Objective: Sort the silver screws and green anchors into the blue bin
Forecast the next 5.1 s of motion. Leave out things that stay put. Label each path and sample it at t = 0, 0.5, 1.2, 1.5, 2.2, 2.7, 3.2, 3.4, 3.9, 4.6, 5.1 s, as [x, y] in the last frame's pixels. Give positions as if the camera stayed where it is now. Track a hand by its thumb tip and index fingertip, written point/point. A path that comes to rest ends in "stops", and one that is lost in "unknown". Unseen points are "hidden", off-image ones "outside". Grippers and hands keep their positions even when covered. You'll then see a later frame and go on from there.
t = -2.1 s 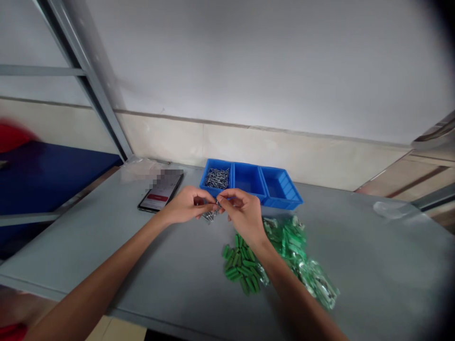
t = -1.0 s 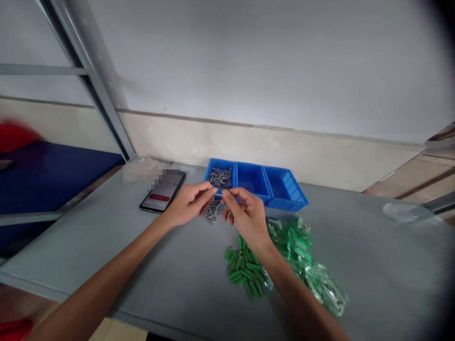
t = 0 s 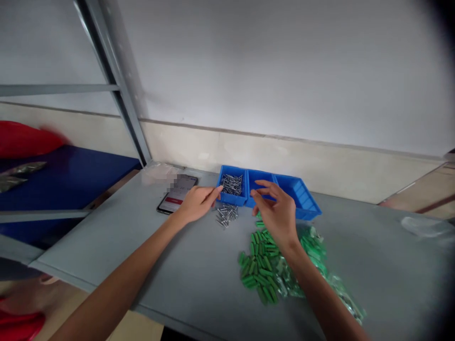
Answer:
left hand: [222, 190]/[218, 205] [225, 205]/[218, 212] [230, 207]/[223, 217] [233, 211]/[230, 215] [235, 214]/[232, 212] [235, 212]/[233, 214] [234, 212]/[232, 213] [233, 212]/[232, 214] [235, 210]/[232, 215] [232, 208]/[229, 213] [233, 212]/[229, 216]
right hand: [251, 191]/[252, 183] [230, 227]/[228, 223] [234, 224]/[229, 223] [244, 214]/[239, 216] [249, 204]/[248, 207] [250, 205]/[247, 207] [249, 206]/[245, 202] [250, 204]/[246, 202] [251, 203]/[248, 204] [244, 208]/[242, 211] [245, 207]/[243, 212]

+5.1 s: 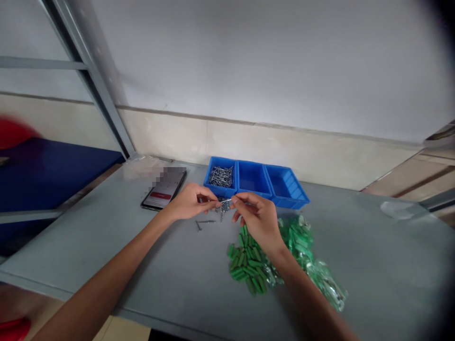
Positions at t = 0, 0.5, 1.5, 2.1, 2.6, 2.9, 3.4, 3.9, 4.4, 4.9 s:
silver screw: [208, 222] [208, 222] [207, 217] [223, 200] [226, 197] [227, 194] [226, 195] [226, 198] [224, 199] [222, 199]
left hand: [222, 204]/[219, 208] [224, 211]/[219, 215] [210, 220]/[209, 221] [222, 201]/[218, 204] [220, 197]/[219, 199] [219, 200]/[220, 199] [220, 196]/[218, 204] [221, 202]/[218, 207] [221, 205]/[220, 208] [219, 202]/[222, 197]
right hand: [234, 198]/[232, 203] [232, 199]/[234, 210] [237, 201]/[230, 200] [231, 200]/[227, 206] [236, 196]/[232, 202] [240, 193]/[236, 197] [238, 195]/[234, 198] [236, 196]/[233, 198] [235, 199]/[231, 198] [227, 206]/[225, 201]

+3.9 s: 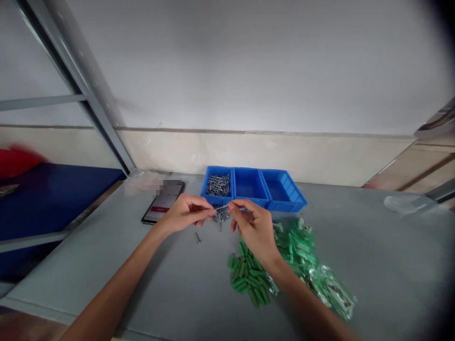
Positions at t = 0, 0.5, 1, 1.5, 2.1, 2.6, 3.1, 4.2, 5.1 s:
silver screw: [198, 238] [198, 238] [198, 238] [198, 238] [198, 238] [198, 238] [199, 240] hidden [184, 258]
left hand: [216, 213]/[215, 218] [218, 215]/[217, 218] [216, 212]/[219, 206] [216, 213]/[219, 208] [213, 218]/[210, 220] [202, 230]/[206, 221] [201, 242]/[202, 240] [203, 213]/[195, 222] [204, 211]/[197, 220]
right hand: [230, 206]/[229, 208] [230, 208]/[226, 208] [223, 216]/[221, 211] [221, 219]/[219, 209] [235, 204]/[232, 205] [236, 192]/[235, 180] [239, 216]/[233, 205] [196, 241]/[198, 240] [185, 260]/[193, 256]

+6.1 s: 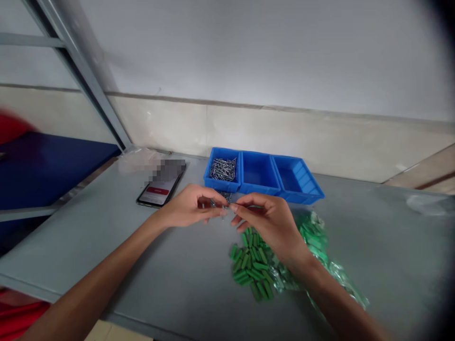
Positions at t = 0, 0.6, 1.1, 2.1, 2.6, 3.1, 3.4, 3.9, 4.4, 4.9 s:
left hand: [227, 213]/[229, 210] [229, 209]/[229, 213] [227, 206]/[228, 210] [224, 204]/[223, 211] [223, 202]/[218, 215] [223, 202]/[217, 215] [223, 203]/[218, 215] [226, 210]/[222, 216] stops
right hand: [231, 207]/[234, 212] [235, 202]/[233, 204] [236, 203]/[233, 198] [229, 210]/[227, 211] [228, 208]/[227, 215] [227, 210]/[225, 215] [225, 213]/[224, 217] [231, 207]/[229, 205] stops

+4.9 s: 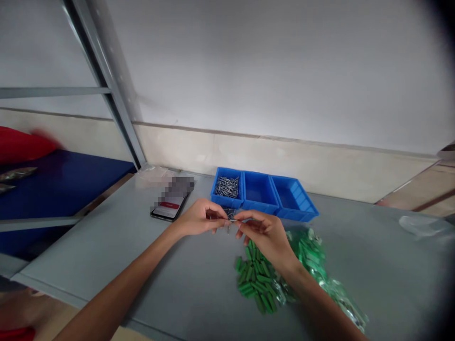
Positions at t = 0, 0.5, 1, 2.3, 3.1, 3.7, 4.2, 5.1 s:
silver screw: hidden hidden hidden [228, 228] [238, 221] [234, 222] [235, 213] [236, 205]
left hand: [232, 225]/[228, 227] [232, 225]/[227, 228] [233, 222]/[229, 227] [224, 219]/[226, 220] [228, 222]/[230, 222] [231, 218]/[235, 215] [230, 216]/[232, 213] [228, 209]/[230, 204]
right hand: [237, 224]/[234, 222] [236, 224]/[233, 222] [238, 221]/[234, 219] [234, 231]/[232, 233] [245, 233]/[248, 238] [242, 233]/[239, 238] [244, 214]/[241, 213] [252, 212]/[245, 212]

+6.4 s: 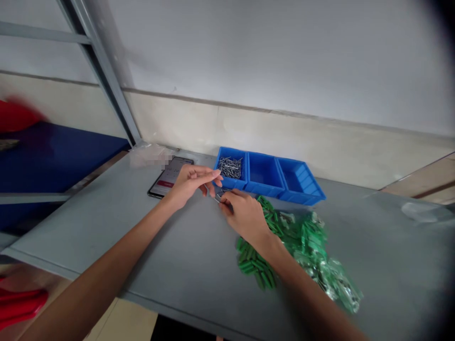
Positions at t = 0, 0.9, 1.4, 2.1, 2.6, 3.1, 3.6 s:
silver screw: [218, 200] [234, 188] [235, 188] [234, 180] hidden hidden hidden
silver screw: hidden hidden hidden hidden hidden [213, 194] [217, 182]
left hand: [220, 173]/[222, 181] [229, 188]/[229, 190] [231, 196]/[230, 198] [220, 176]/[217, 191] [216, 195]/[211, 192] [209, 194]/[208, 197] [209, 187]/[210, 191]
right hand: [225, 204]/[222, 205] [244, 186]/[239, 184] [247, 184]/[242, 183] [248, 185]/[244, 189] [256, 164]/[258, 152] [256, 199]/[249, 197] [252, 203]/[244, 202]

